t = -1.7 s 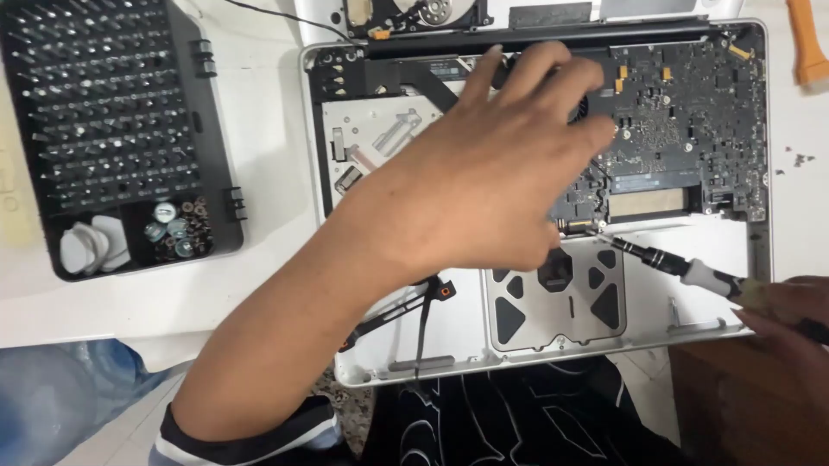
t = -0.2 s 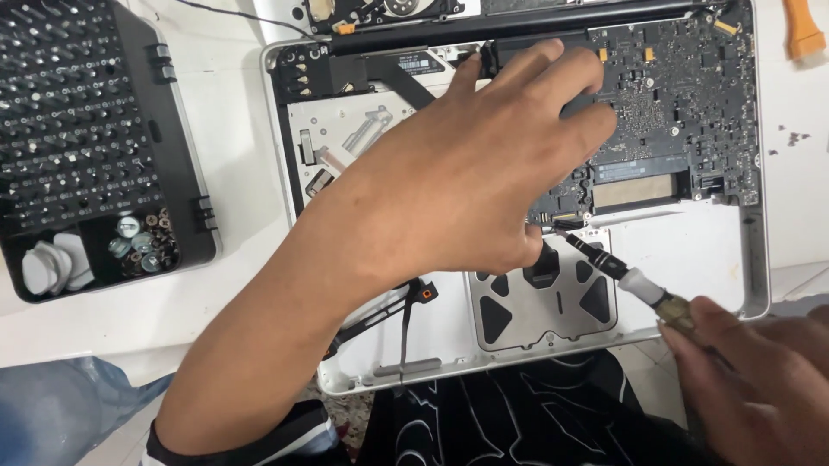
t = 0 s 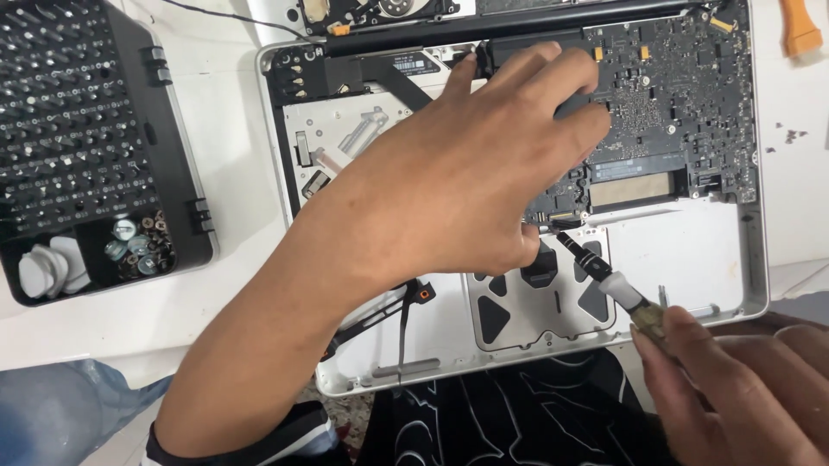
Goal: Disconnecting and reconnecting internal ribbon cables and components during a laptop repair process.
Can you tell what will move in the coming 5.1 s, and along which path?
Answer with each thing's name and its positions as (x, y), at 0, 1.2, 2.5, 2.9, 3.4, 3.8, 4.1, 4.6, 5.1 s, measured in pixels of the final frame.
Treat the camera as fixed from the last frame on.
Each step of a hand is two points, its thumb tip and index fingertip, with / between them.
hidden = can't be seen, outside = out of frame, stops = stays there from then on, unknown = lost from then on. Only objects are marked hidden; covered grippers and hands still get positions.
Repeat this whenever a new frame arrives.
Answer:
precision screwdriver with white collar: (635, 303) (658, 243) (655, 240) (649, 230) (651, 236) (660, 233) (661, 245) (685, 243) (661, 228)
left hand: (513, 222)/(571, 141) (502, 216)/(580, 141) (513, 214)/(538, 186) (520, 215)/(535, 184) (521, 234)/(537, 186) (499, 217)/(533, 189) (484, 223)/(536, 193) (486, 225)/(535, 194) (506, 221)/(543, 180)
right hand: (640, 341)/(671, 315) (698, 259)/(698, 257) (704, 242)/(683, 243) (695, 220)/(674, 227) (673, 224)/(685, 246) (703, 213)/(696, 244) (703, 261)/(690, 246) (714, 327)/(730, 228) (712, 226)/(695, 222)

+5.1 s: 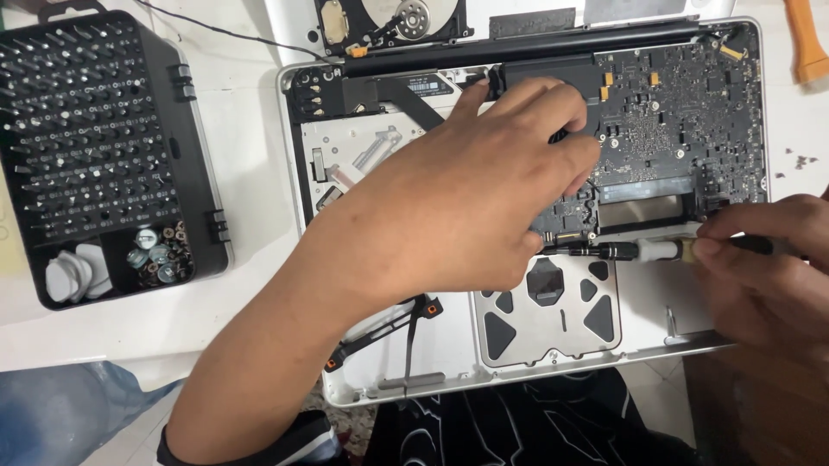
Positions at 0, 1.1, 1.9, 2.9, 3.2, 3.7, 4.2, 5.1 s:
precision screwdriver with white collar: (668, 249) (665, 254) (671, 262) (702, 263) (683, 258) (677, 249) (694, 243) (708, 298)
left hand: (515, 237)/(553, 199) (507, 236)/(545, 206) (515, 236)/(579, 182) (516, 252)/(555, 260) (504, 262)/(500, 288) (496, 288)/(524, 291) (490, 280)/(528, 305) (513, 256)/(513, 273)
right hand: (721, 248)/(703, 244) (697, 240)/(698, 264) (716, 278)/(705, 269) (737, 268)/(728, 265) (745, 279)/(720, 243) (732, 279)/(724, 232) (718, 272)/(689, 264) unknown

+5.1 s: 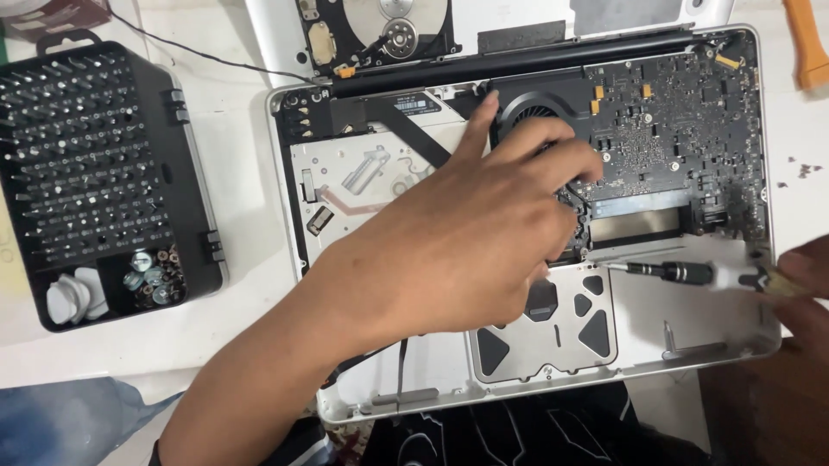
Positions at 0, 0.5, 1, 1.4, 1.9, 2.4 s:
precision screwdriver with white collar: (721, 304) (732, 349) (743, 361) (754, 373) outside (810, 246)
left hand: (514, 269)/(514, 286) (524, 267)/(536, 276) (540, 322)/(511, 312) (543, 341)/(529, 309) (584, 318)/(585, 282) (591, 287)/(593, 277)

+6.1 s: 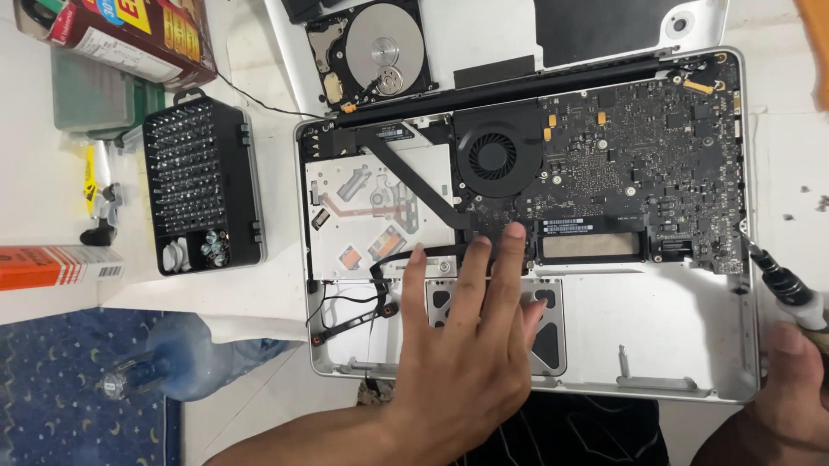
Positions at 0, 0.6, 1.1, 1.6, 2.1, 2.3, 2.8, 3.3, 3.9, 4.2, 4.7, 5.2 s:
precision screwdriver with white collar: (806, 311) (795, 310) outside outside (617, 124) stops
short black ribbon cable: hidden (508, 271) (525, 264) (525, 264) (506, 252) (503, 249) (513, 249) (509, 238) (506, 239) (505, 236) (500, 236) (509, 235)
left hand: (548, 298)/(513, 292) (505, 282)/(496, 281) (509, 260)/(526, 202) (489, 259)/(544, 211) (492, 227)/(530, 204) (491, 222)/(530, 203) (492, 225)/(530, 200) stops
right hand: (774, 295)/(799, 328) (759, 300)/(780, 332) unknown

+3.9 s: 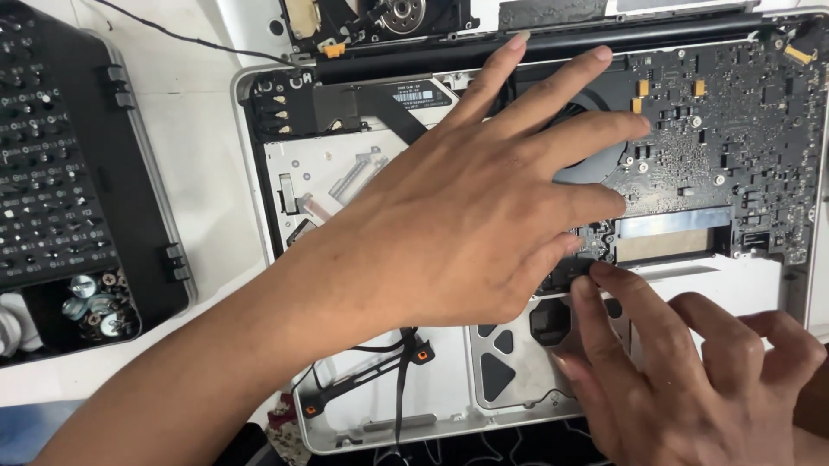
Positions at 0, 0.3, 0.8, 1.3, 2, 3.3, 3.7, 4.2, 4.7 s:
short black ribbon cable: (574, 268) (577, 266) (581, 270) (586, 266) (581, 266) (577, 271) (584, 274) (570, 285) hidden
left hand: (572, 255)/(608, 220) (578, 256)/(611, 217) (579, 253)/(610, 223) (578, 253)/(612, 218) (577, 250)/(611, 218) (574, 261)/(618, 219) (554, 255)/(629, 273) (519, 292)/(517, 300) (517, 313)/(515, 313)
right hand: (559, 348)/(583, 291) (557, 355)/(584, 288) (559, 389)/(606, 297) (554, 386)/(593, 291) (529, 384)/(599, 281) (521, 375)/(599, 282) (528, 371)/(597, 276) (540, 371)/(598, 277) (535, 373)/(599, 279)

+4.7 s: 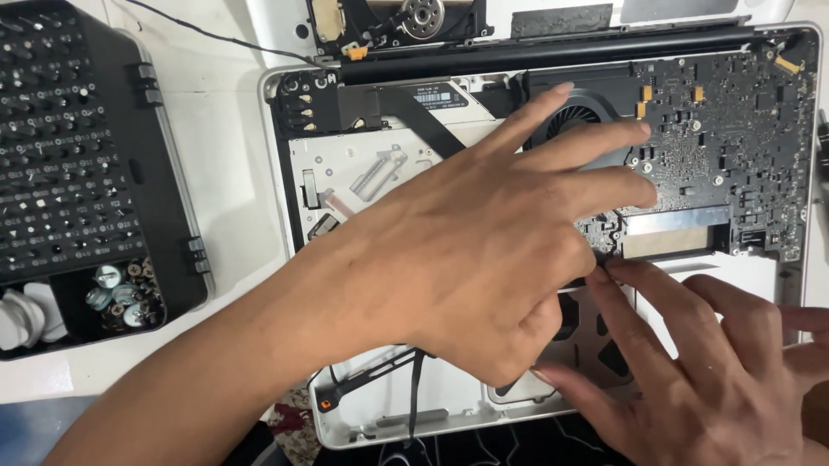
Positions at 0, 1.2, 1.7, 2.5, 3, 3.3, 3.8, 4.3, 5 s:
left hand: (526, 303)/(522, 306) (550, 388)/(521, 329) (614, 423)/(561, 313) (625, 441)/(544, 308) (626, 426)/(551, 299) (628, 438)/(555, 293) (622, 436)/(557, 296) (622, 438)/(548, 298) (623, 440)/(547, 299)
right hand: (539, 368)/(600, 275) (525, 387)/(591, 296) (550, 396)/(598, 304) (552, 394)/(602, 306) (554, 386)/(621, 293) (559, 391)/(616, 289) (564, 371)/(618, 293) (558, 371)/(617, 297) (552, 378)/(627, 291)

